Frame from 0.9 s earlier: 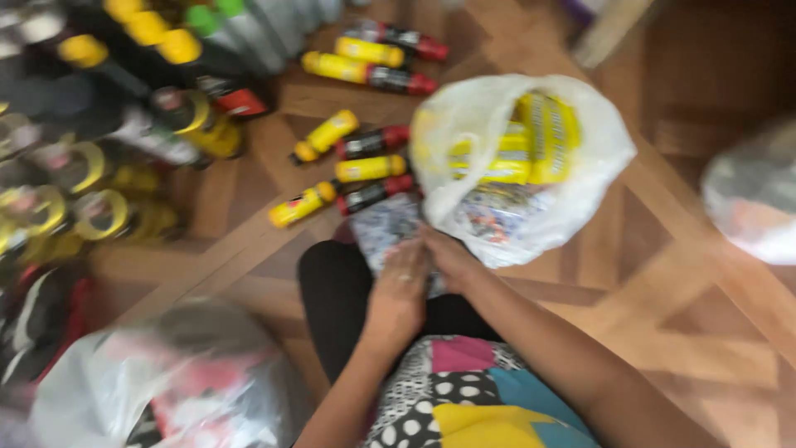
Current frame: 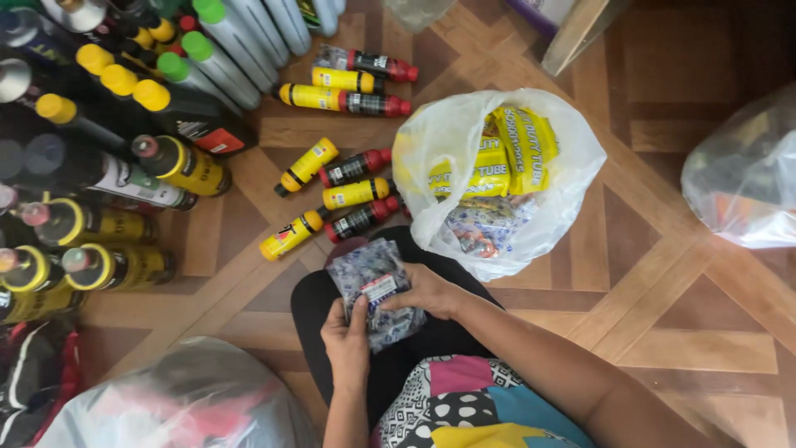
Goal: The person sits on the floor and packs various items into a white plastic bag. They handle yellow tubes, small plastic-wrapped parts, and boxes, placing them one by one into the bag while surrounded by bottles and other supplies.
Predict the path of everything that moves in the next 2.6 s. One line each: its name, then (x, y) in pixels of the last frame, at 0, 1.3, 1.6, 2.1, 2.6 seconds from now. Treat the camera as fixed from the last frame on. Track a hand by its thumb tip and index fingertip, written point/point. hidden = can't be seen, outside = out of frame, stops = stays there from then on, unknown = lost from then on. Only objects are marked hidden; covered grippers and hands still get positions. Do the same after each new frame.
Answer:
clear plastic packets of small grey parts: (376, 292) (468, 217) (464, 221) (495, 211) hidden
small crumpled white wrapper: hidden (366, 311) (366, 303) (362, 252) (367, 191)
left hand: (362, 302)/(368, 303) (374, 304)/(374, 308) (379, 294)/(373, 299) (370, 235)/(367, 246) (378, 183)/(374, 187)
right hand: (388, 310)/(378, 286) (481, 207)/(472, 197) (481, 214)/(469, 203) (514, 166)/(520, 152) (385, 88)/(410, 84)

